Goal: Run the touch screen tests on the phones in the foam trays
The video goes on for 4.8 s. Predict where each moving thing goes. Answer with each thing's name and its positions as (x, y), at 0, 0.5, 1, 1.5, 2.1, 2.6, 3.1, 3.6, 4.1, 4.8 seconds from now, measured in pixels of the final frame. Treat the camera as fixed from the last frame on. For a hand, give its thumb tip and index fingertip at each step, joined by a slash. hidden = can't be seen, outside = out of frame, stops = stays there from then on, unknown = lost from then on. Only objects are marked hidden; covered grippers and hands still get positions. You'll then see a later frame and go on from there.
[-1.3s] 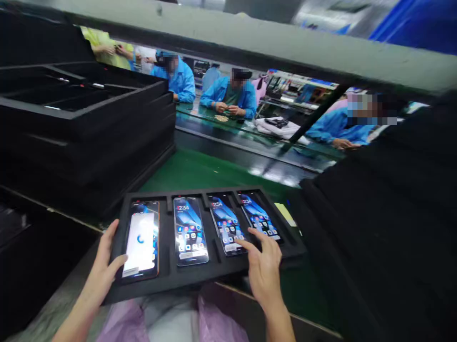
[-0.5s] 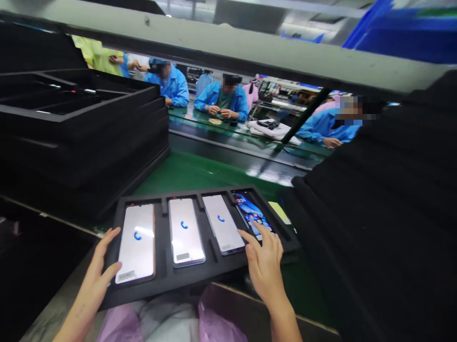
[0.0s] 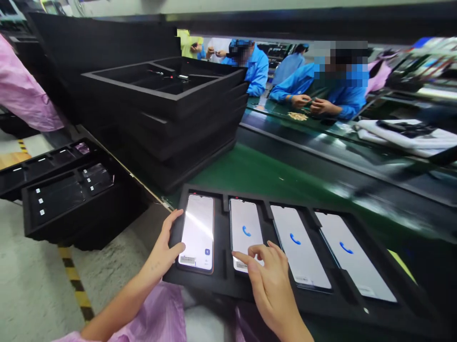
left hand: (182, 243)/(180, 212) (188, 241)/(197, 224) (194, 258)/(209, 248) (189, 249)/(204, 237) (187, 234)/(186, 213) (186, 242)/(176, 207) (186, 246)/(178, 207) (185, 238)/(177, 205) (184, 248)/(178, 206) (204, 258)/(214, 235)
right hand: (252, 263)/(233, 252) (243, 269)/(226, 252) (286, 274)/(263, 259) (371, 293)/(338, 271) (391, 301)/(356, 273) (243, 270)/(225, 258) (220, 261)/(206, 252) (205, 259)/(196, 244) (218, 260)/(206, 258) (291, 267)/(268, 258)

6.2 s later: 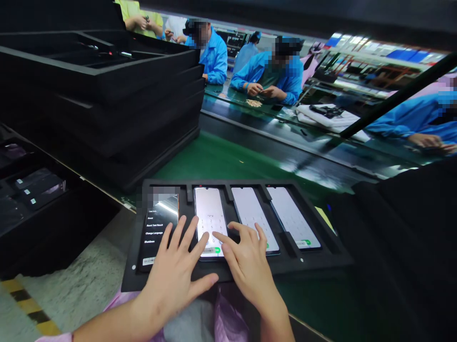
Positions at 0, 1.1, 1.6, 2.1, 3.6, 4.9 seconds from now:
black foam tray with four phones: (232, 230) (232, 230) (233, 229) (216, 239) stops
left hand: (211, 272)/(209, 236) (215, 268)/(207, 238) (204, 279)/(215, 244) (200, 289)/(212, 255) (244, 293)/(244, 253) (246, 293)/(242, 250)
right hand: (226, 243)/(213, 234) (274, 252)/(249, 240) (356, 248)/(339, 239) (360, 296)/(352, 281) (262, 249)/(256, 232) (282, 270)/(259, 260)

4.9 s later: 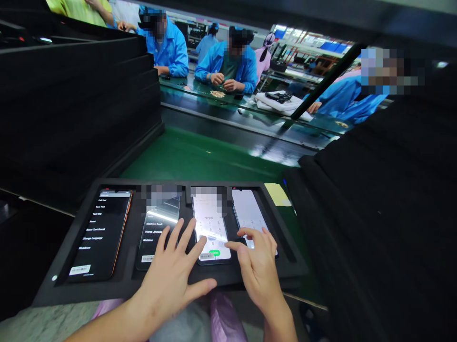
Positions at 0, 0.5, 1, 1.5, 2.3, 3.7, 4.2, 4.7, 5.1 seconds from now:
black foam tray with four phones: (186, 234) (186, 234) (186, 234) (186, 234) (186, 234) (186, 234) (186, 234) (194, 239) (200, 242)
left hand: (212, 279)/(206, 239) (213, 282)/(207, 242) (280, 284)/(260, 246) (276, 280)/(256, 243) (277, 278)/(255, 234) (270, 276)/(254, 242) (151, 249)/(156, 223) unknown
right hand: (241, 248)/(224, 244) (276, 249)/(250, 238) (296, 243)/(269, 243) (291, 240)/(271, 243) (281, 241)/(260, 233) (282, 244)/(261, 240) (290, 245)/(266, 236) (255, 241)/(236, 232) (223, 240)/(213, 233)

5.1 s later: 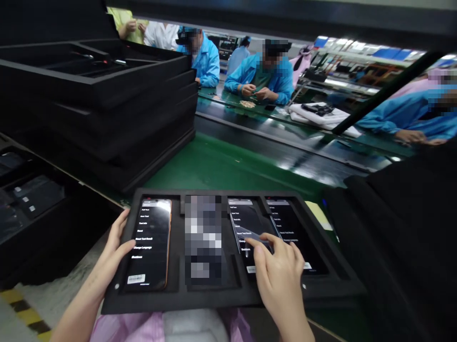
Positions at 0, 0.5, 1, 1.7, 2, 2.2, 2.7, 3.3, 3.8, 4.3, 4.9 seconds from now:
left hand: (135, 232)/(127, 210) (142, 234)/(131, 204) (136, 233)/(127, 204) (141, 263)/(127, 212) (134, 247)/(120, 210) (138, 244)/(123, 209) (134, 236)/(124, 210) (130, 229)/(122, 206) (136, 225)/(131, 202) (146, 220)/(150, 211) (143, 222)/(150, 211)
right hand: (259, 250)/(245, 242) (214, 255)/(206, 240) (243, 251)/(233, 234) (246, 254)/(236, 238) (247, 255)/(236, 239) unknown

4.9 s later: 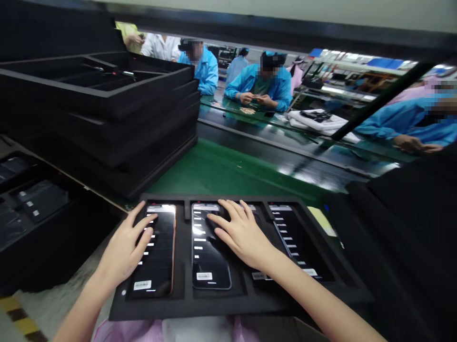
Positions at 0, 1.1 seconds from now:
right hand: (219, 228)/(212, 218) (226, 223)/(219, 209)

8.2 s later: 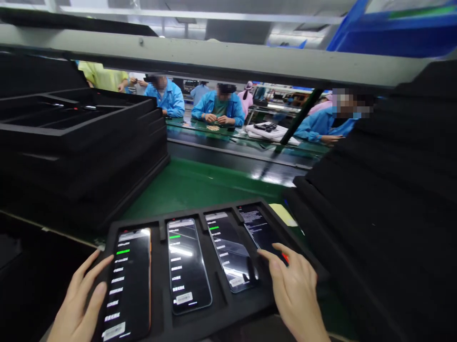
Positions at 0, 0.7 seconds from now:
right hand: (270, 264)/(256, 252) (193, 243)/(184, 241)

